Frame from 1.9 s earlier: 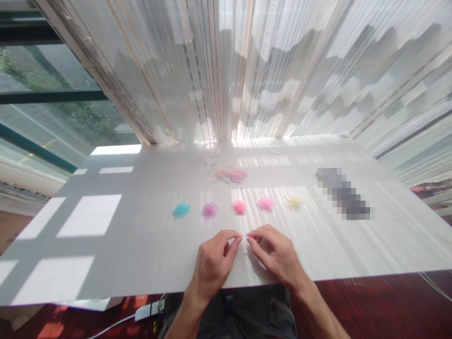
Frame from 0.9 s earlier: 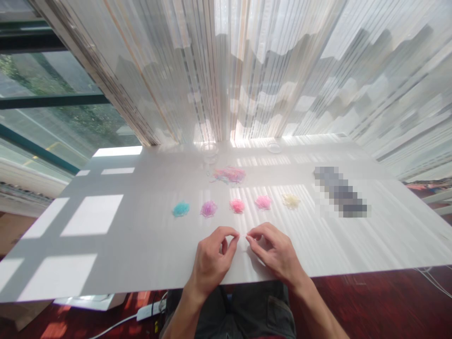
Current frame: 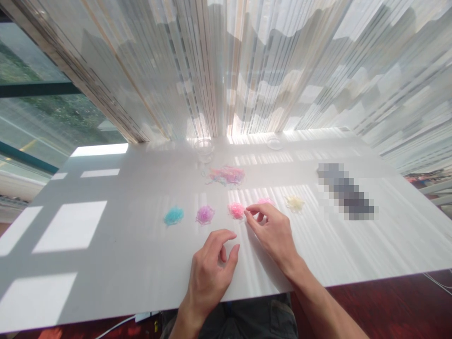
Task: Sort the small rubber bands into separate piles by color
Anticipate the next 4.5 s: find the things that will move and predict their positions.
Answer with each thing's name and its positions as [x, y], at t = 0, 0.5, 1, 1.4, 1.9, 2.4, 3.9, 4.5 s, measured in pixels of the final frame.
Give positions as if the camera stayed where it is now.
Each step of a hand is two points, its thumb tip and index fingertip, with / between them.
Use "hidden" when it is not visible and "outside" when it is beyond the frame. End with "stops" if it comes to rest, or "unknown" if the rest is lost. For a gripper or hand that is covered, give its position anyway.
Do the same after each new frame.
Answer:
light pink rubber band: [244, 211] [263, 204] [271, 207] [271, 208] [273, 207] hidden hidden hidden
left hand: [233, 246]/[235, 238] [234, 247]/[237, 241] [234, 246]/[238, 244] [235, 246]/[238, 244] [234, 246]/[238, 244] [236, 246]/[240, 247] [222, 167]/[225, 168] [210, 176]/[214, 174]
right hand: [248, 212]/[247, 213] [265, 206]/[264, 208] [274, 206]/[273, 211] [274, 207]/[273, 212] [276, 207]/[275, 211] [278, 228]/[275, 228] [279, 233]/[272, 236] [235, 188]/[230, 168]

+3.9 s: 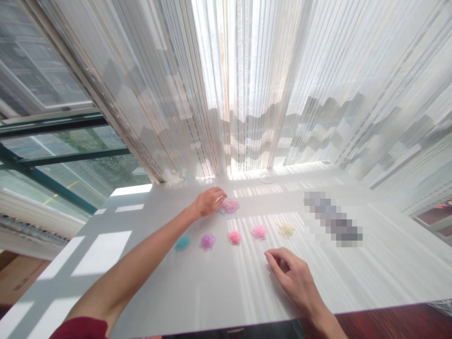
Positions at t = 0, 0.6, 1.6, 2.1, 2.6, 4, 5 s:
left hand: [223, 199]/[226, 200] [214, 207]/[217, 206] [219, 207]/[221, 208] [218, 204]/[220, 206] [217, 211]/[221, 207] [218, 205]/[219, 209] [228, 277]/[234, 276]
right hand: [268, 255]/[265, 260] [234, 217]/[230, 200] [236, 205]/[233, 205] [238, 201]/[232, 201] [238, 202]/[238, 206] [249, 204]/[248, 208] [243, 271]/[240, 269]

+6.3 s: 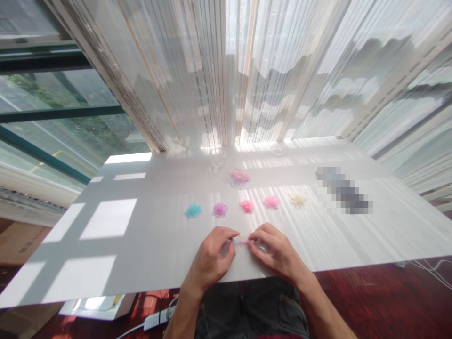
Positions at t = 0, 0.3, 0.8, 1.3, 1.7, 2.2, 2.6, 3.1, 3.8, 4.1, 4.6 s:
left hand: [231, 242]/[239, 237] [239, 245]/[241, 237] [241, 243]/[243, 239] [241, 243]/[242, 241] [241, 242]/[243, 241] [240, 242]/[242, 239] [241, 244]/[244, 243] [245, 245]/[248, 245] [241, 246]/[245, 245] stops

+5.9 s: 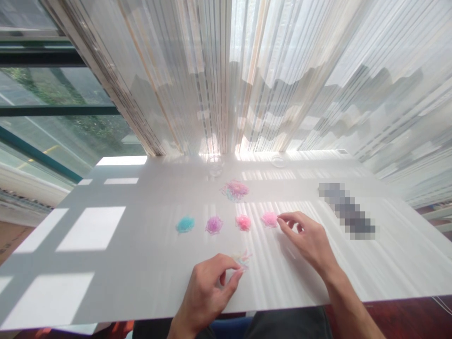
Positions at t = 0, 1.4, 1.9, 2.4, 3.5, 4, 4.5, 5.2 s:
right hand: [279, 219]/[278, 223] [286, 212]/[284, 216] [283, 211]/[279, 215] [284, 206]/[281, 211] [286, 222]/[286, 226] [288, 221]/[290, 228] [283, 222]/[287, 230] [289, 220]/[294, 227]

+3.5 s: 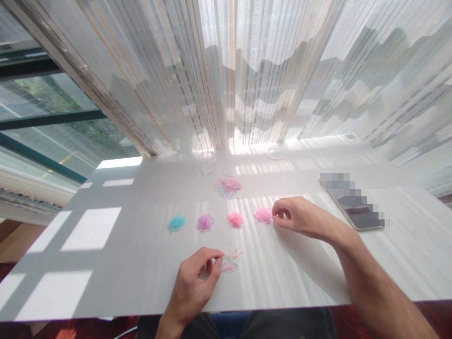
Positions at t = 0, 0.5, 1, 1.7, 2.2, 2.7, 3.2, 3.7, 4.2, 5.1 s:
left hand: [219, 259]/[223, 260] [219, 260]/[223, 260] [219, 259]/[223, 259] [215, 256]/[220, 255] [212, 267]/[216, 263] [212, 263]/[215, 266] [215, 262]/[217, 264] [217, 263]/[219, 265] [217, 264]/[219, 261] [216, 266]/[218, 267]
right hand: [279, 217]/[278, 223] [282, 217]/[284, 224] [276, 218]/[280, 226] [282, 215]/[287, 223] [237, 269]/[233, 269] [229, 265]/[225, 264] [229, 265]/[225, 262] [230, 263]/[227, 264] [231, 263]/[227, 265] [232, 265]/[229, 267]

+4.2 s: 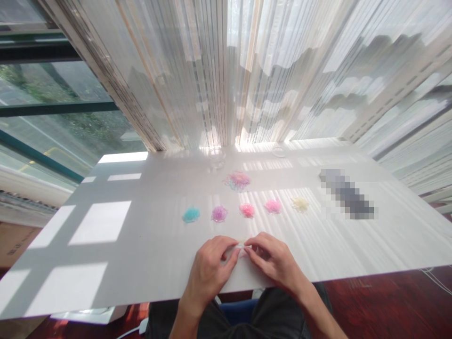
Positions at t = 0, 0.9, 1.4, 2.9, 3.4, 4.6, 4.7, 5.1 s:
teal rubber band: hidden hidden hidden [240, 249] [241, 250] [190, 220] [189, 219] [185, 218]
left hand: [236, 249]/[237, 247] [236, 251]/[237, 252] [237, 252]/[237, 253] [235, 251]/[238, 253] [237, 251]/[238, 253] [188, 222]/[190, 221] [188, 222]/[189, 221] [182, 221]/[183, 216]

